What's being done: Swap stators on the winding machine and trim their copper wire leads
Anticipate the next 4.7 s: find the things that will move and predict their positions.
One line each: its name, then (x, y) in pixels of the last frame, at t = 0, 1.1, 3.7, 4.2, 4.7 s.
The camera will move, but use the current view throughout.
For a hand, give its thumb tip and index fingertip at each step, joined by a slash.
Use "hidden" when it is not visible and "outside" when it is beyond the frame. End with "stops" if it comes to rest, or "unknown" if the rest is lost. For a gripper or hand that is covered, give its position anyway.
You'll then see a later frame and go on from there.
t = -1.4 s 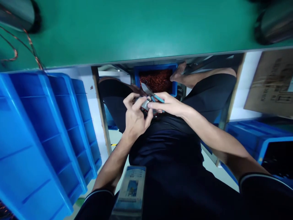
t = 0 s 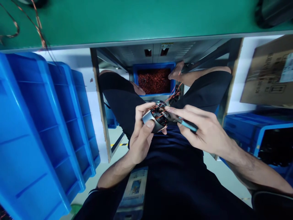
teal-handled wire cutters: (181, 121) (183, 123) hidden hidden (176, 142)
copper-wound steel stator: (155, 118) (157, 121) outside hidden hidden
copper-wound steel stator: (30, 2) (30, 2) (30, 2) (30, 2) outside
left hand: (152, 122)/(155, 106) (161, 132)/(152, 113) outside unknown

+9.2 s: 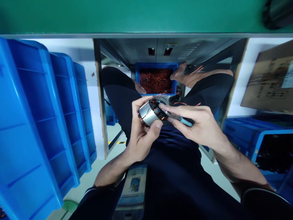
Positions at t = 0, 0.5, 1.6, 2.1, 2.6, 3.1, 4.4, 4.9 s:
teal-handled wire cutters: (178, 118) (183, 120) (180, 124) (175, 118) (176, 113) (179, 119) hidden hidden
copper-wound steel stator: (152, 113) (158, 118) (156, 119) (158, 115) (150, 105) (154, 109) outside outside
left hand: (161, 123)/(154, 100) (173, 131)/(160, 101) (149, 111)/(154, 109) (148, 104)/(153, 105) (144, 99)/(149, 97) (151, 105)/(153, 99) outside outside
right hand: (174, 120)/(162, 105) (181, 119)/(165, 96) (176, 121)/(163, 99) (172, 116)/(157, 97) (175, 113)/(160, 94) (177, 116)/(159, 99) unknown

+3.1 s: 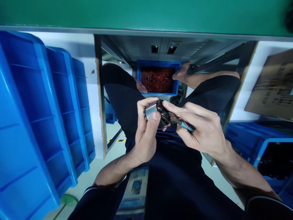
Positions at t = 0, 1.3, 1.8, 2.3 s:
teal-handled wire cutters: (181, 123) hidden hidden (166, 42)
copper-wound steel stator: (158, 114) outside outside outside
left hand: (155, 111)/(157, 103) outside outside outside

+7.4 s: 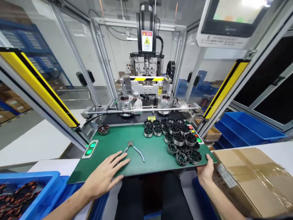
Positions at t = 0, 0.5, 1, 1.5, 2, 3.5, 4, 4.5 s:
left hand: (120, 172)/(130, 160) (123, 175)/(132, 158) (128, 175)/(138, 155) stops

